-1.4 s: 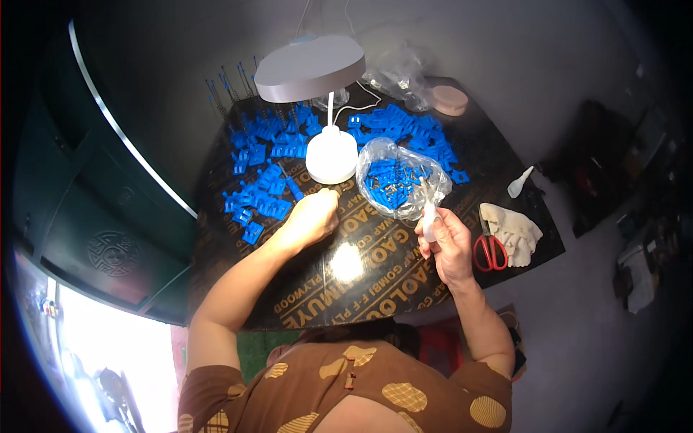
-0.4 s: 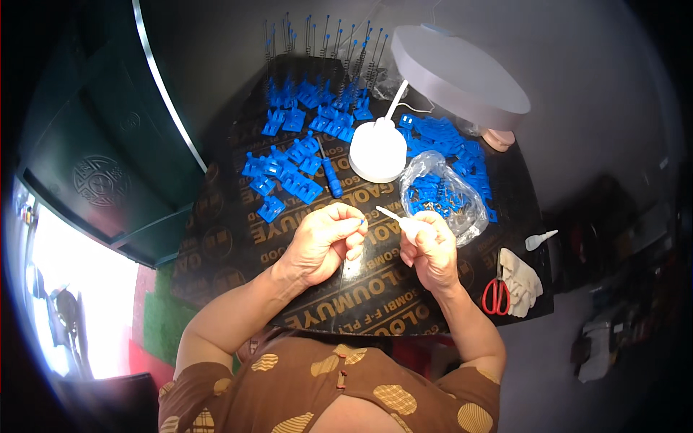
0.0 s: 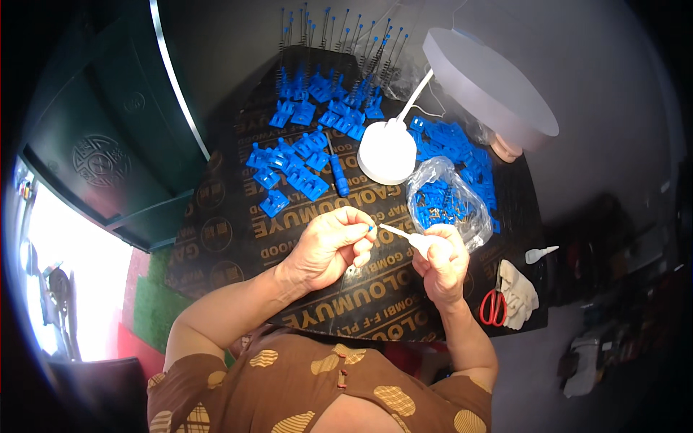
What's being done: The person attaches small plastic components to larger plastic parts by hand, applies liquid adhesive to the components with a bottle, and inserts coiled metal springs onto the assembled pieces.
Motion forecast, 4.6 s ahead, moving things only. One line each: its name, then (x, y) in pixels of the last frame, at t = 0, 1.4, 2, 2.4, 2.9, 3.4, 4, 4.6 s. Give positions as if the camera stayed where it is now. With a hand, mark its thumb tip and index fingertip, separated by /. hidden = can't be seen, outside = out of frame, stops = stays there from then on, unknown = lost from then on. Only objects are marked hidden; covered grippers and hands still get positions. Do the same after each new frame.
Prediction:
white glue bottle: (419, 242) (424, 242) (420, 246) (424, 250) (427, 255) (430, 259) stops
small blue plastic cap: (371, 228) (374, 231) (368, 223) (375, 237) (377, 241) stops
left hand: (362, 224)/(367, 224) (366, 227)/(371, 227) (360, 219)/(365, 218) (365, 231)/(372, 232) (367, 236)/(374, 236) stops
right hand: (432, 245)/(426, 233) (436, 249)/(433, 234) (433, 252)/(430, 239) (434, 254)/(434, 242) (439, 260)/(437, 247) (433, 265)/(437, 250) (430, 267)/(440, 252) (426, 269)/(439, 253)

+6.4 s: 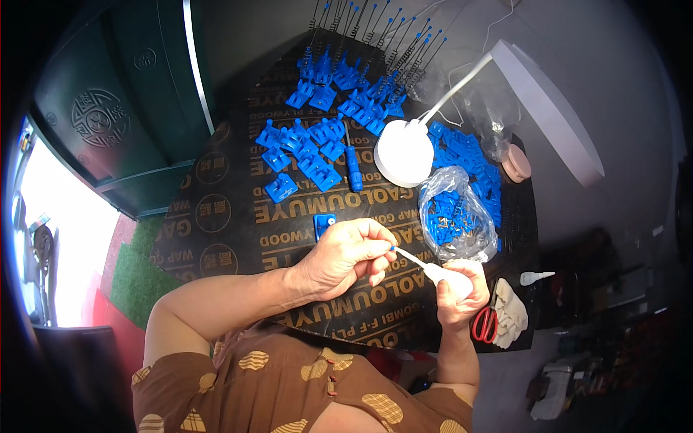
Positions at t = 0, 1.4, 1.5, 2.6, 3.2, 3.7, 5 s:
white glue bottle: (439, 274) (490, 263) (490, 262) (496, 265) stops
small blue plastic cap: (393, 249) (382, 232) (382, 231) (386, 236) (388, 234) (392, 245) (395, 260)
black coiled metal spring: hidden hidden hidden hidden (534, 230) (506, 269) (495, 277)
left hand: (384, 242)/(391, 244) (375, 227)/(380, 224) (375, 227)/(380, 224) (379, 229)/(382, 231) (382, 229)/(385, 230) (383, 237)/(390, 241) (386, 250)/(393, 255)
right hand: (434, 280)/(450, 265) (484, 261)/(491, 259) (483, 261)/(490, 259) (450, 222)/(453, 228) (486, 229)/(480, 234) (454, 259)/(448, 255) (447, 267)/(442, 260)

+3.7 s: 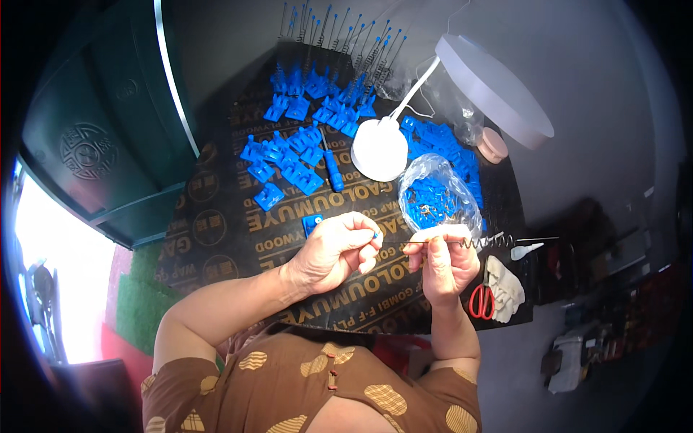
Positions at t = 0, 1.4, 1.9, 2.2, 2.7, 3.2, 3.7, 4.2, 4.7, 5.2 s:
small blue plastic cap: (376, 235) (380, 248) (381, 248) (380, 248) (381, 249) (381, 249) (383, 251) stops
left hand: (366, 229)/(373, 231) (371, 240)/(378, 244) (372, 242)/(380, 245) (372, 242)/(380, 245) (373, 240)/(380, 245) (373, 241)/(381, 244) (373, 244)/(380, 245) (374, 245)/(384, 247) stops

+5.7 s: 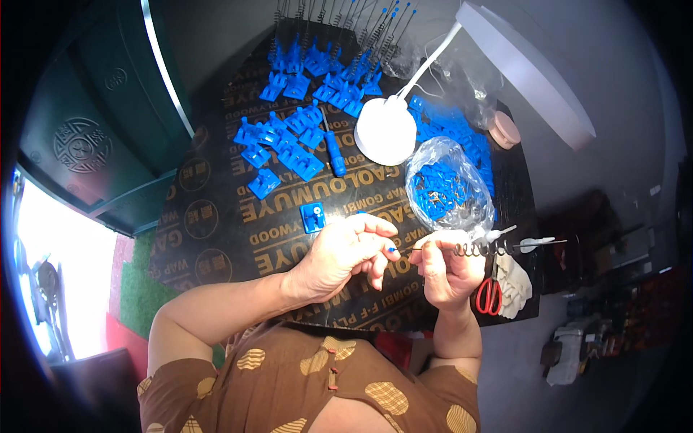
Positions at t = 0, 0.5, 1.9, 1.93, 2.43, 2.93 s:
small blue plastic cap: (391, 250) (386, 247) (383, 228) (381, 227) (374, 226) (373, 227)
black coiled metal spring: (480, 249) (447, 230) (430, 202) (427, 201) (411, 196) (411, 194)
left hand: (382, 240)/(392, 233) (378, 243)/(384, 218) (354, 208)/(366, 191) (352, 206)/(364, 189) (351, 198)/(362, 188) (350, 198)/(361, 188)
right hand: (424, 246)/(424, 242) (402, 241)/(404, 240) (404, 213)/(405, 216) (399, 213)/(402, 216) (388, 211)/(389, 211) (387, 212)/(389, 214)

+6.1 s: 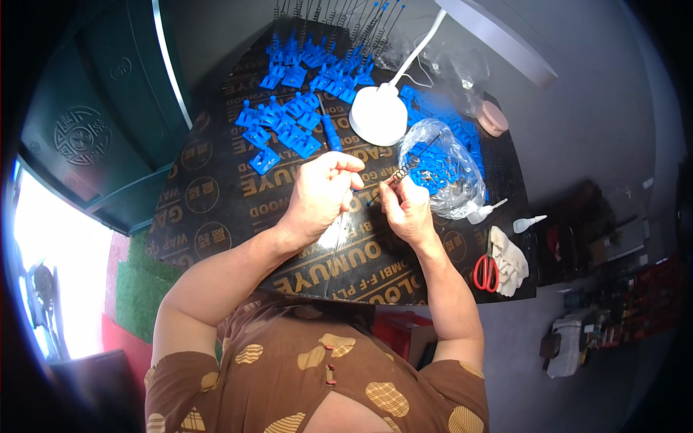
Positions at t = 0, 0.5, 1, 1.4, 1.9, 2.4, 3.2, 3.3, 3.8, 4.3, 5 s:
small blue plastic cap: (369, 202) (368, 203) (369, 202) (379, 195) (377, 208) (370, 217) (363, 214) (363, 214) hidden hidden hidden
black coiled metal spring: (404, 170) (404, 170) (403, 170) (429, 169) (442, 182) (438, 191) (411, 194) (409, 194) (449, 174) (448, 168) (429, 168)
white gooseneck desk lamp: (497, 39) (497, 39) (497, 39) (497, 39) (497, 39) (497, 39) (497, 39) (497, 39) (497, 39) (515, 67) (485, 86)
right hand: (381, 187)/(385, 190) (381, 187)/(385, 190) (380, 187)/(384, 190) (397, 180)/(396, 182) (405, 193)/(403, 196) (392, 203)/(394, 204) (378, 202)/(380, 203) (378, 202)/(381, 204) (414, 179)/(412, 182) (413, 175)/(412, 180) (400, 178)/(400, 182)

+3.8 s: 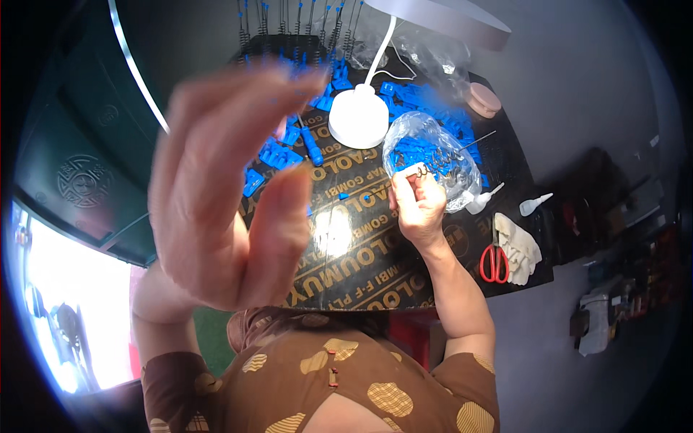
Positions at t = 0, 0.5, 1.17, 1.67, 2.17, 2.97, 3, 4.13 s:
black coiled metal spring: (432, 167) (431, 161) (411, 164) (419, 164) (423, 172) (413, 183) (413, 183) (409, 178)
white gooseneck desk lamp: (439, 17) (468, 38) (448, 67) (444, 52) stops
left hand: (282, 161)/(321, 97) (460, 82)/(513, 6) (408, 127)/(448, 65) (337, 192)/(344, 187) (351, 206)/(358, 214) (348, 209)/(355, 218) stops
right hand: (396, 179)/(394, 182) (394, 174)/(395, 179) (383, 179)/(384, 183) (382, 179)/(384, 183) (382, 187)/(383, 190) (371, 197)/(372, 203) stops

